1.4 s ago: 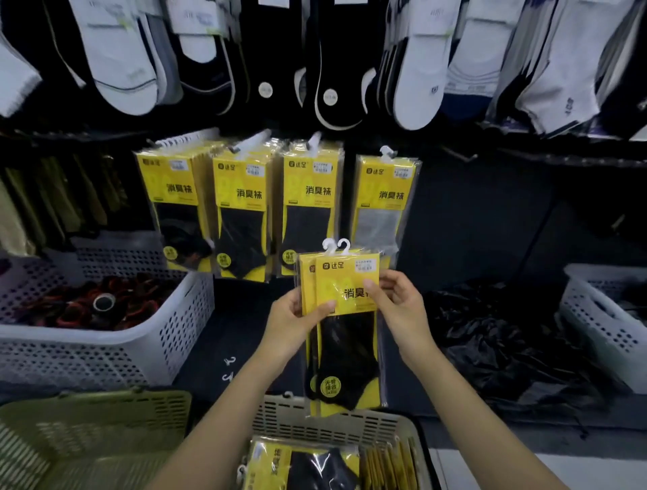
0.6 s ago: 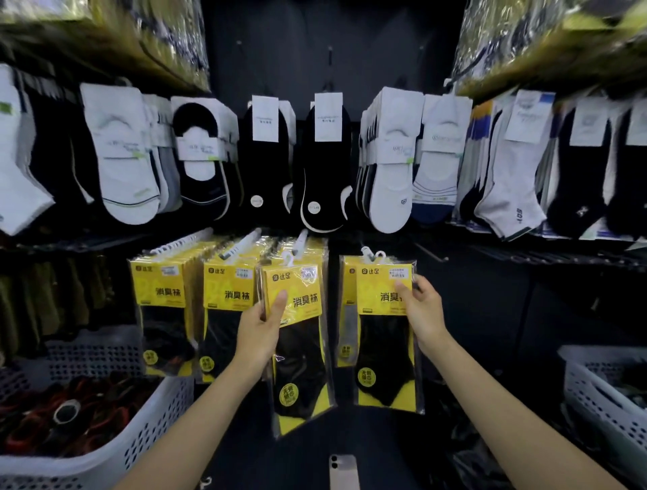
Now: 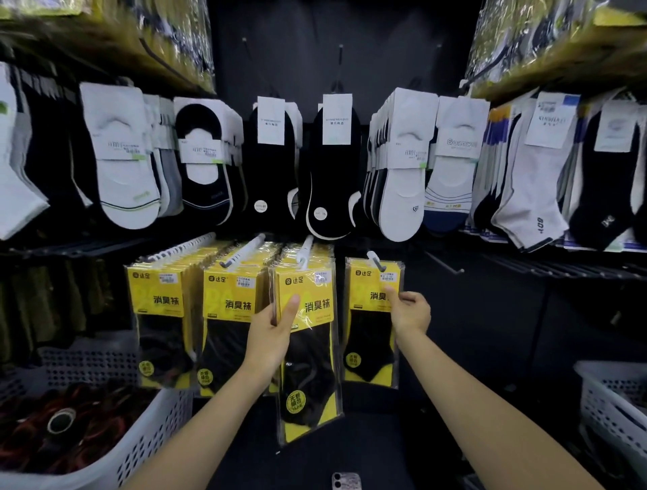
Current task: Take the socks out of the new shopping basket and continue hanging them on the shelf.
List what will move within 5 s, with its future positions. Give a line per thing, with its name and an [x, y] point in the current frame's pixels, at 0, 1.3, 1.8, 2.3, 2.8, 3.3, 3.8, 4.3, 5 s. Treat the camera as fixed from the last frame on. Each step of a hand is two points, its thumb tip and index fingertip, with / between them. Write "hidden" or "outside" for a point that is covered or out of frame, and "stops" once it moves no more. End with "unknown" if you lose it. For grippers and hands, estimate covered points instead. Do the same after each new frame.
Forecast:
yellow pack of black socks: [306, 351] [438, 389] [397, 347] [393, 318] [393, 318] hidden hidden hidden hidden
yellow pack of black socks with red logo: hidden [308, 364] [312, 364] [314, 371] [363, 385] [383, 345] [371, 328] [377, 313] [377, 313]
left hand: [296, 295]/[300, 318] [293, 302]/[295, 320] [292, 300]/[295, 314] [294, 306]/[297, 309] [350, 325]/[363, 330] [359, 307]/[350, 294] [353, 313]/[344, 296] outside outside
right hand: [388, 283]/[396, 293] [425, 308]/[420, 301] [394, 289]/[389, 283] [403, 312]/[411, 317] [389, 323]/[381, 324] [402, 286]/[401, 286] [391, 305]/[397, 309] outside outside

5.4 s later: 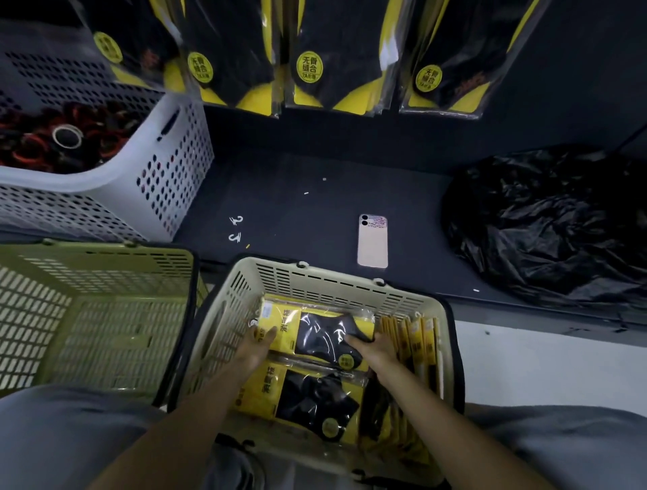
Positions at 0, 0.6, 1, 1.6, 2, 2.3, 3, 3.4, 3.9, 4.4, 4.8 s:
yellow pack of black socks: [316, 335] [337, 258] [439, 186] outside outside outside hidden hidden hidden hidden hidden
yellow pack of gray socks: hidden hidden hidden [435, 99] outside outside [445, 24] [505, 77] [522, 49] [502, 78] [512, 68]
left hand: [277, 326]/[258, 322] [294, 242]/[296, 241] [369, 123]/[360, 102] outside outside outside outside outside outside outside outside
right hand: [343, 335]/[359, 341] [376, 255]/[380, 254] [454, 143]/[477, 113] [603, 2]/[560, 9] outside outside outside outside outside outside outside

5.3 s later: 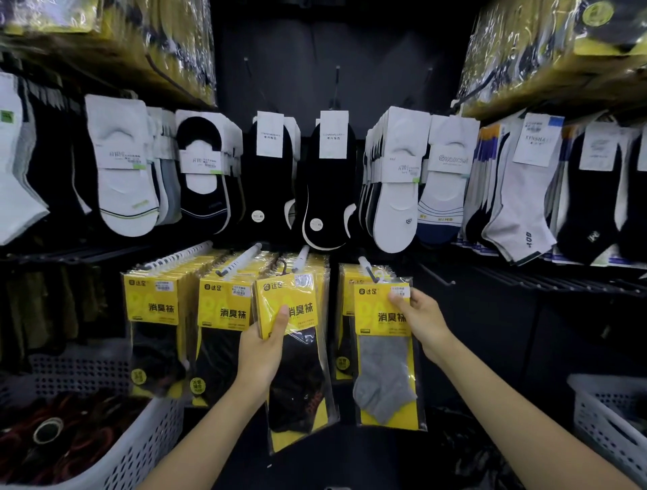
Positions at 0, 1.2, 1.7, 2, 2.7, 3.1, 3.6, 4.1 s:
yellow pack of gray socks: [386, 354] [366, 296] hidden hidden hidden hidden hidden hidden
yellow pack of black socks with red logo: [295, 361] [383, 389] [375, 358] [366, 340] [357, 346] stops
left hand: [285, 304]/[290, 312] [371, 344]/[369, 335] [358, 330]/[343, 317] [349, 341]/[335, 329] outside outside outside outside
right hand: [390, 292]/[385, 289] [401, 337]/[393, 337] [383, 310]/[379, 316] [387, 329]/[394, 329] outside outside outside outside

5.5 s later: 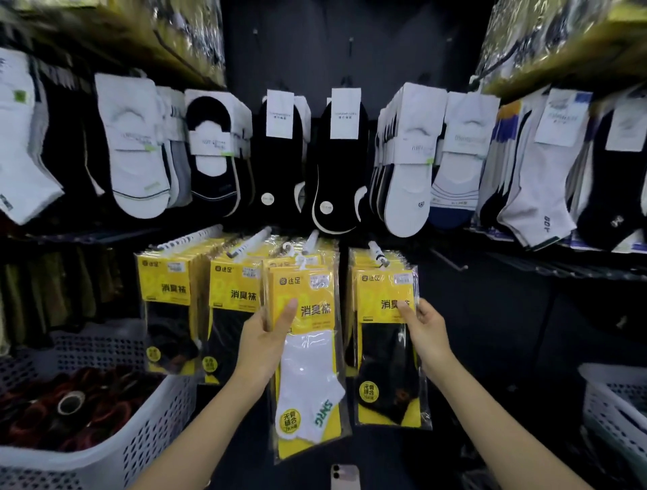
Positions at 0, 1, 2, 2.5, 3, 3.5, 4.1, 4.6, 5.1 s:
yellow pack of black socks with orange logo: [389, 349] [385, 293] hidden hidden hidden hidden hidden hidden hidden
yellow pack of white socks: [306, 359] [344, 391] [377, 334] [389, 322] [389, 322] [389, 322] hidden hidden hidden
yellow pack of black socks with red logo: hidden hidden [308, 367] [335, 383] [384, 390] [392, 347] [375, 330] hidden hidden
yellow pack of black socks with yellow logo: hidden hidden hidden hidden [317, 370] [303, 353] [312, 360] [378, 366] [380, 339]
left hand: [293, 300]/[296, 299] [339, 321]/[331, 318] [299, 303]/[290, 332] [330, 316]/[330, 326] [312, 314]/[306, 339] [291, 300]/[292, 323] [303, 308]/[310, 322] [367, 320]/[370, 319] [364, 318]/[349, 299]
right hand: [400, 301]/[393, 299] [363, 326]/[364, 327] [393, 294]/[394, 301] [382, 311]/[376, 319] [403, 324]/[398, 328] [403, 289]/[400, 286] [404, 311]/[413, 317] [400, 308]/[392, 306] [392, 288]/[387, 286]

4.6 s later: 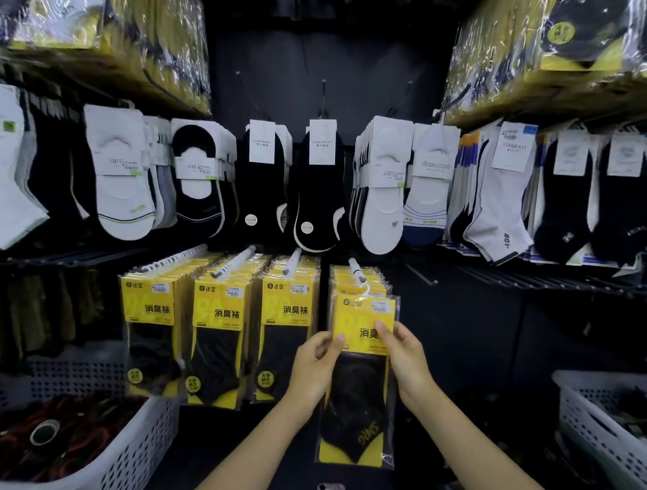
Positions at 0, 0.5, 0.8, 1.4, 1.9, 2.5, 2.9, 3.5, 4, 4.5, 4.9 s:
yellow pack of black socks with yellow logo: [359, 380] [361, 352] [355, 327] [352, 321] stops
yellow pack of black socks with red logo: hidden hidden hidden hidden outside outside outside outside [300, 478] [360, 461] [380, 359]
yellow pack of black socks with yellow logo: hidden hidden hidden hidden hidden hidden hidden hidden [263, 473] [294, 449] [284, 372]
left hand: [345, 334]/[349, 334] [344, 333]/[329, 315] [344, 313]/[327, 298] [348, 336]/[328, 318] outside outside outside outside [292, 425]/[289, 415] [292, 381]/[288, 414] [275, 317]/[252, 349]
right hand: [376, 322]/[369, 321] [370, 303]/[366, 301] [363, 290]/[360, 295] [379, 324]/[383, 323] outside outside outside outside [349, 434]/[344, 417] [380, 387]/[368, 383] [389, 307]/[384, 302]

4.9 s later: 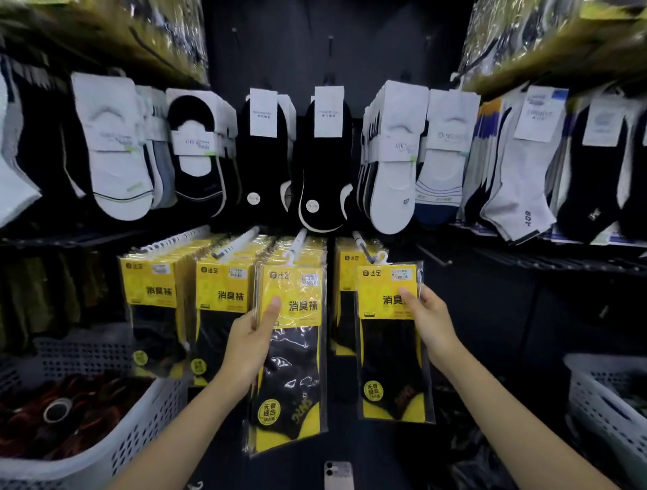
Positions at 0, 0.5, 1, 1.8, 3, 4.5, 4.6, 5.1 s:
yellow pack of black socks with red logo: [392, 343] [365, 324] [353, 301] [353, 301] hidden hidden hidden hidden
yellow pack of black socks with yellow logo: [289, 356] [297, 348] [305, 354] [380, 341] [367, 268] hidden hidden hidden
yellow pack of black socks with red logo: hidden hidden hidden [291, 342] [342, 361] [363, 308] stops
left hand: [279, 299]/[256, 331] [283, 290]/[265, 323] [296, 296]/[295, 316] [278, 284]/[266, 320] [337, 301]/[347, 313] [348, 307]/[334, 294] [340, 345]/[329, 324] outside
right hand: [400, 289]/[394, 283] [378, 281]/[374, 282] [375, 292]/[366, 294] [402, 287]/[396, 283] [363, 300]/[355, 296] [385, 298]/[396, 296] [387, 327]/[398, 322] outside

